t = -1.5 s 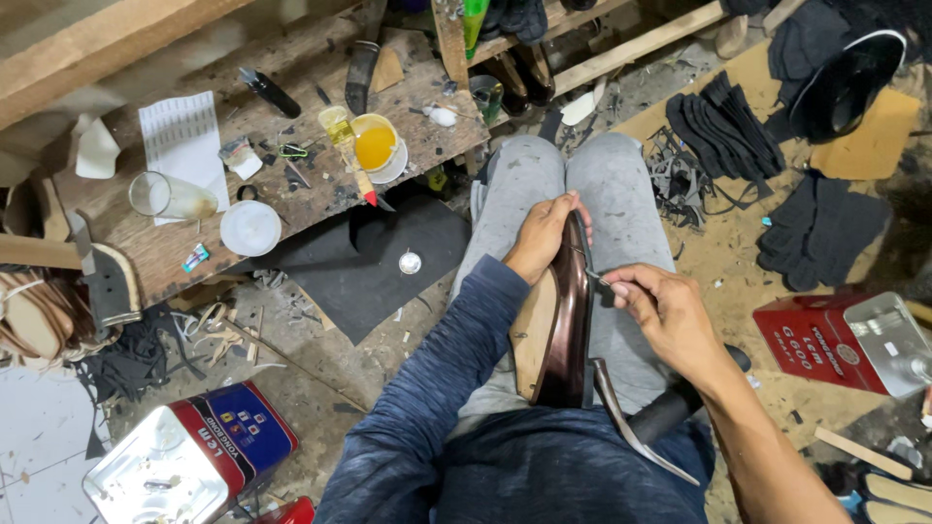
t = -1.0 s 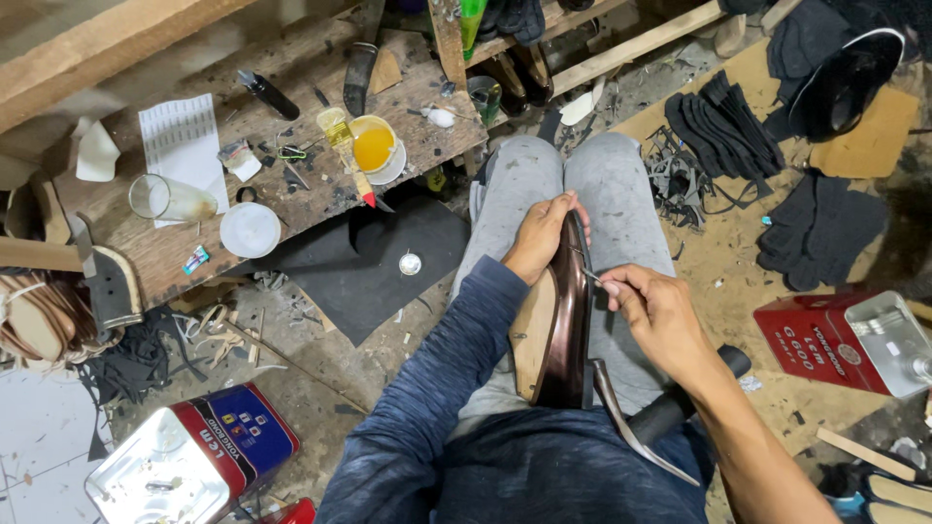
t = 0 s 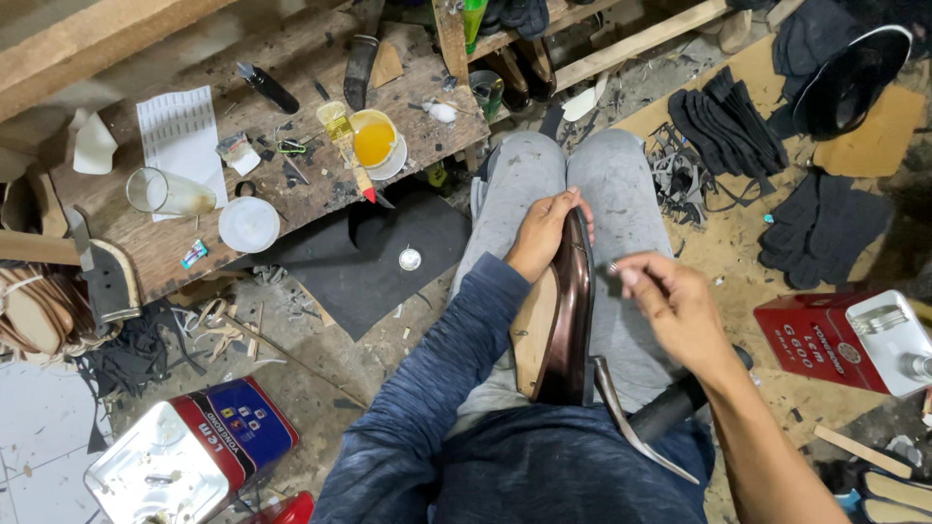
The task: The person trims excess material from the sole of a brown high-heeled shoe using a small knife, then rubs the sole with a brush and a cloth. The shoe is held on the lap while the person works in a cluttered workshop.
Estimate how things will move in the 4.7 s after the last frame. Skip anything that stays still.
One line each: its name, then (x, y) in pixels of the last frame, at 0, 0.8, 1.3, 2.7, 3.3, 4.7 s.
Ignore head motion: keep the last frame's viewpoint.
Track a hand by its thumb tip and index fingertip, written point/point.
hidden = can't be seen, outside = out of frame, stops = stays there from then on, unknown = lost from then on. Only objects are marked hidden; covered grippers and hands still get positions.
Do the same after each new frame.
small thin metal blade: (610, 269) (609, 277) (600, 311) (601, 283) (621, 279) (588, 277)
left hand: (575, 185)/(589, 217) (574, 210)/(575, 204) (579, 224)/(578, 236) (568, 209)/(573, 218) (551, 199)/(587, 223) (558, 208)/(580, 248)
right hand: (627, 275)/(617, 271) (609, 289)/(607, 275) (609, 326)/(609, 309) (616, 306)/(607, 285) (631, 296)/(629, 282) (617, 282)/(603, 268)

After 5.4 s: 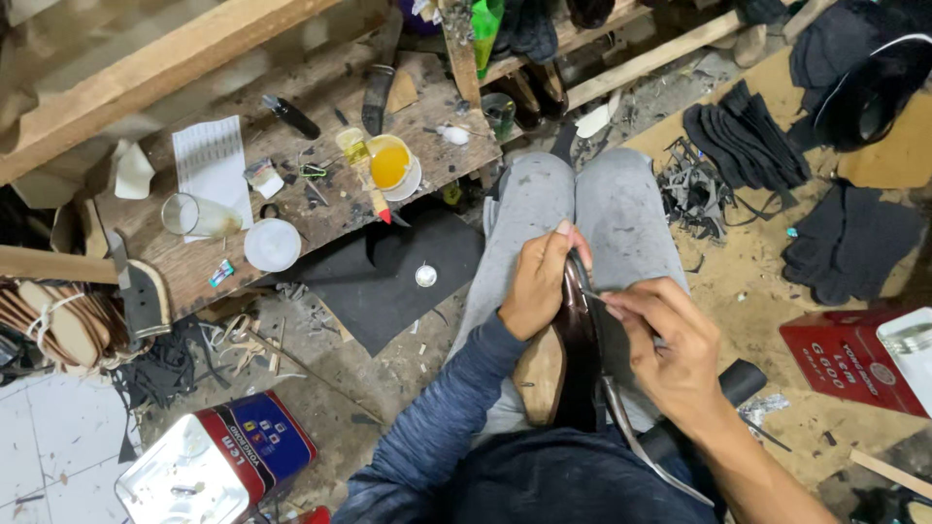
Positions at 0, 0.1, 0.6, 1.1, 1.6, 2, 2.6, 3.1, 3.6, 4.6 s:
glossy brown shoe on a wooden last: (571, 344) (570, 343) (569, 342) (574, 343) (570, 340) (568, 339) (564, 339) (559, 342) (548, 333) (535, 240)
small thin metal blade: (594, 295) (595, 286) (594, 293) (596, 294) (587, 292) (583, 294) (574, 285) (574, 292) (597, 243) (631, 215)
left hand: (562, 225)/(585, 263) (563, 226)/(586, 261) (557, 223)/(581, 259) (552, 224)/(577, 258) (540, 223)/(568, 257) (541, 221)/(568, 255) (534, 224)/(564, 257) (536, 227)/(564, 261) (510, 203)/(539, 238) (367, 172)/(426, 171)
right hand: (621, 300)/(609, 287) (618, 292)/(607, 278) (620, 306)/(609, 291) (621, 310)/(606, 294) (610, 304)/(595, 286) (607, 299)/(593, 283) (600, 297)/(587, 283) (597, 304)/(589, 292) (618, 247)/(605, 241) (636, 218)/(639, 211)

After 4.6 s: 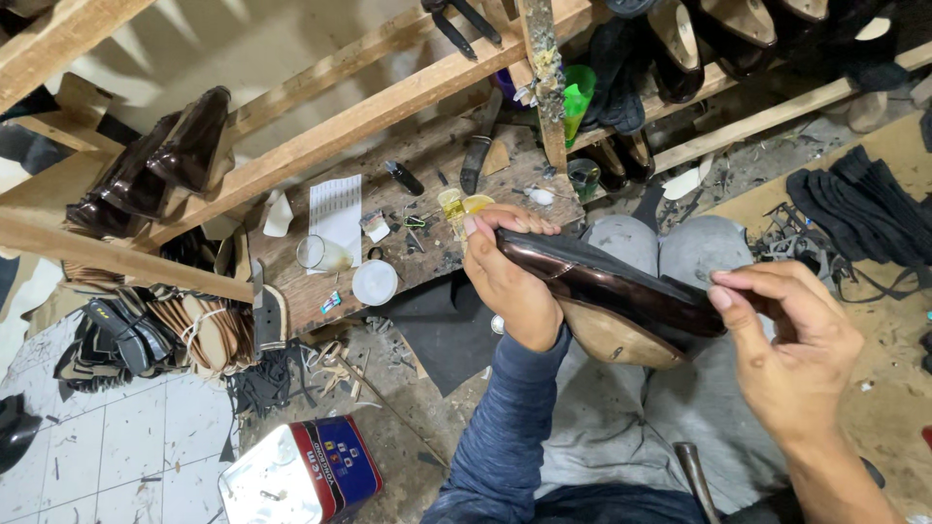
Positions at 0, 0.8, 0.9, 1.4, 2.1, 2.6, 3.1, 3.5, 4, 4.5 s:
glossy brown shoe on a wooden last: (612, 297) (643, 302) (641, 303) (644, 305) (647, 307) (651, 303) (654, 297) (652, 301) (642, 288) (667, 278)
small thin metal blade: (712, 281) (670, 287) (664, 285) (657, 282) (673, 292) (662, 286) (674, 283) (694, 290) (712, 284) (711, 288)
left hand: (466, 228)/(515, 229) (529, 238)/(571, 246) (530, 241)/(572, 248) (538, 240)/(578, 249) (539, 237)/(579, 248) (550, 236)/(591, 248) (550, 232)/(591, 245) (542, 235)/(584, 244) (553, 224)/(594, 240) (606, 206)/(657, 240)
right hand: (718, 285)/(721, 278) (695, 293)/(690, 282) (690, 292)/(682, 281) (690, 292)/(684, 282) (699, 300)/(687, 289) (699, 297)/(688, 285) (702, 291)/(696, 279) (706, 295)/(704, 283) (720, 297)/(716, 283) (723, 300)/(733, 285)

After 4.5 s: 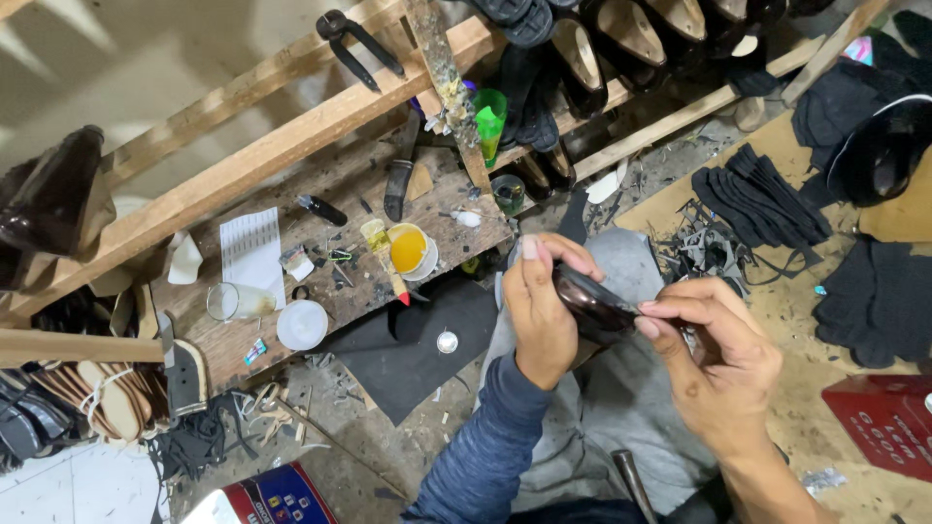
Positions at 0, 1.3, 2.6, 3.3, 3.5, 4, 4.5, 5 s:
glossy brown shoe on a wooden last: (590, 304) (595, 313) (601, 289) (599, 284) (604, 300) (598, 305) (593, 299) (600, 297)
small thin metal blade: (631, 309) (615, 314) (709, 197) (703, 198) (699, 221) (692, 225) (689, 223) (697, 227)
left hand: (525, 238)/(577, 267) (551, 264)/(592, 256) (656, 311)/(632, 246) (633, 308)/(610, 240) (554, 309)/(513, 248) (544, 324)/(499, 261) (540, 313)/(493, 253) (542, 299)/(505, 253)
right hand: (643, 320)/(650, 305) (637, 330)/(637, 315) (713, 223)/(711, 211) (706, 221)/(711, 211) (705, 233)/(709, 225) (698, 243)/(702, 234) (694, 239)/(698, 231) (702, 245)/(705, 237)

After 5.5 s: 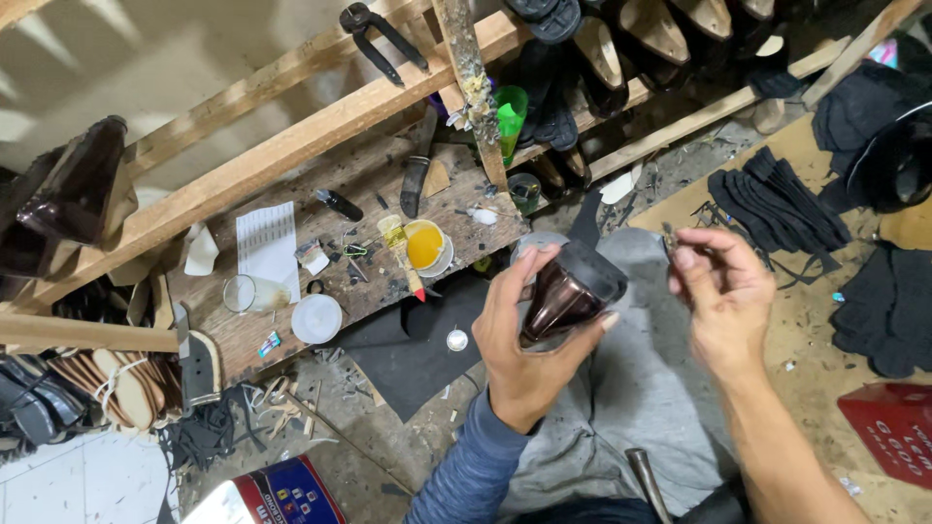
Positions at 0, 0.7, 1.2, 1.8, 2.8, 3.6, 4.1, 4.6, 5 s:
glossy brown shoe on a wooden last: (568, 295) (572, 300) (583, 304) (590, 304) (585, 302) (582, 303) (583, 302) stops
small thin metal blade: (670, 239) (568, 283) (585, 288) (550, 276) (552, 281) (547, 282) (571, 282) (540, 280) (551, 288)
left hand: (609, 319)/(533, 245) (583, 309)/(527, 248) (579, 308)/(531, 257) (551, 295)/(511, 251) (549, 297)/(508, 254) (548, 300)/(506, 257) (546, 300)/(506, 257) (546, 302)/(505, 258) (550, 308)/(508, 257)
right hand: (681, 255)/(683, 238) (597, 288)/(589, 278) (610, 289)/(597, 279) (577, 282)/(568, 272) (576, 290)/(568, 275) (591, 285)/(560, 270) (569, 296)/(566, 280) (564, 282)/(553, 273) (571, 294)/(561, 282)

